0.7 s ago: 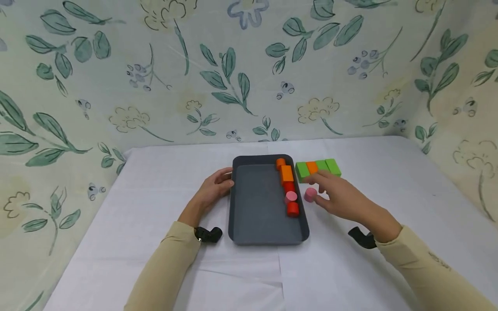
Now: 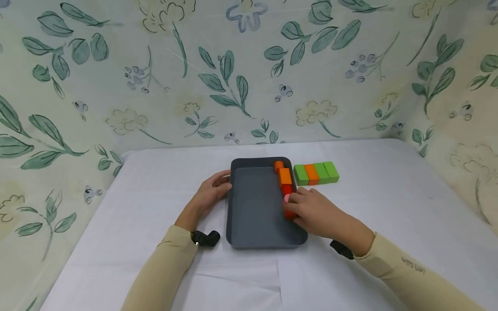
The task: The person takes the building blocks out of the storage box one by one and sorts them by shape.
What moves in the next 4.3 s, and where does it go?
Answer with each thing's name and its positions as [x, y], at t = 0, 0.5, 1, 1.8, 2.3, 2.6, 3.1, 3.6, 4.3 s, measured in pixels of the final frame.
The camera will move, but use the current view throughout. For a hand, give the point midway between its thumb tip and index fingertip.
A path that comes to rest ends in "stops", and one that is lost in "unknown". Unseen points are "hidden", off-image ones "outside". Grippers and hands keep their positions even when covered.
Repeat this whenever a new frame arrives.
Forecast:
red cylinder block: [289, 214] [288, 215] [283, 222] [286, 208] [318, 187] [331, 191] [323, 196] stops
right hand: [294, 217] [293, 218] [288, 224] [289, 213] [319, 191] [333, 192] [326, 197] [324, 199] [321, 199]

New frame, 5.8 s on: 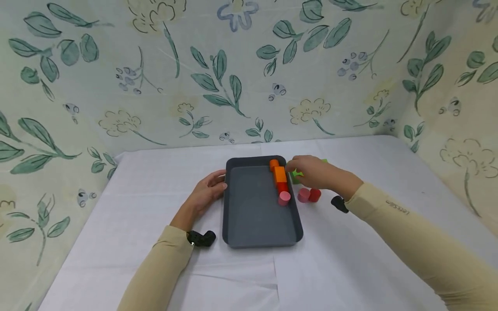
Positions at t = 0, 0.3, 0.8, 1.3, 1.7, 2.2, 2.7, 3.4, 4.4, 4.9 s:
orange rectangular block: [280, 175] [280, 175] [280, 175] [280, 175] [278, 177] [267, 175] [264, 178] [261, 178] [359, 159] [351, 166]
orange cylinder block: [274, 164] [274, 164] [272, 165] [270, 165] [256, 167] stops
right hand: [294, 178] [284, 171] [281, 179] [281, 177] [279, 176] [276, 177] [267, 178] [265, 179] [362, 160] [356, 167]

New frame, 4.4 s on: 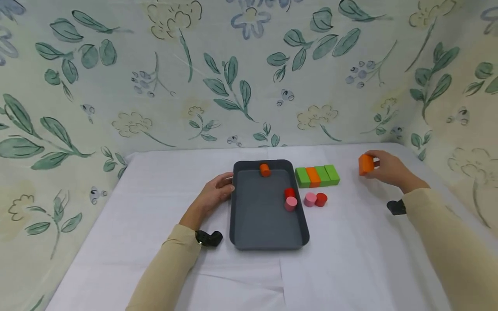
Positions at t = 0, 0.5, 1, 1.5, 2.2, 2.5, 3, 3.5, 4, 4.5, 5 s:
orange rectangular block: [366, 164] [358, 172] [346, 170] stops
right hand: [369, 166] [363, 172] [350, 171] [344, 172] [345, 160] [325, 155] [288, 161] [269, 172] [259, 174] stops

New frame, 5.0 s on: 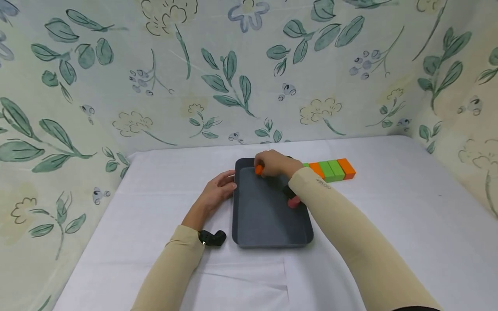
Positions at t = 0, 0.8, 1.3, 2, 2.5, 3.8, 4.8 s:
orange cylinder block: [258, 169] [265, 171] [266, 169] [266, 170] [269, 162] [342, 171] [342, 193]
right hand: [263, 171] [269, 173] [269, 171] [269, 170] [271, 164] [345, 173] [342, 196]

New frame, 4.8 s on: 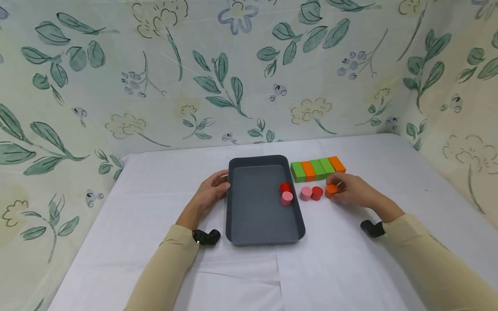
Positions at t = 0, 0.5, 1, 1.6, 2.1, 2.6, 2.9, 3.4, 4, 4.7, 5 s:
pink cylinder block: [286, 198] [286, 198] [286, 198] [284, 200] [282, 192] [311, 183] [339, 182] [348, 193] [339, 190] stops
right hand: [332, 193] [330, 185] [289, 197] [286, 200] [286, 194] [313, 185] [339, 182] [351, 193] [340, 191] [340, 189] [341, 179]

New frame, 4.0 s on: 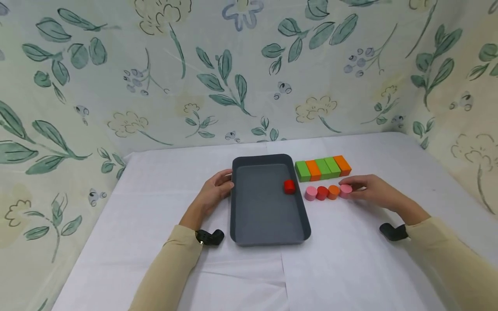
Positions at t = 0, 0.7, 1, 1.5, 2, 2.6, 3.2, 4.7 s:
red cylinder block: [289, 187] [289, 187] [289, 187] [289, 187] [285, 190] [282, 187] [304, 174] [358, 185]
right hand: [346, 191] [346, 189] [347, 179] [306, 184] [291, 191] [286, 189] [307, 177] [359, 186]

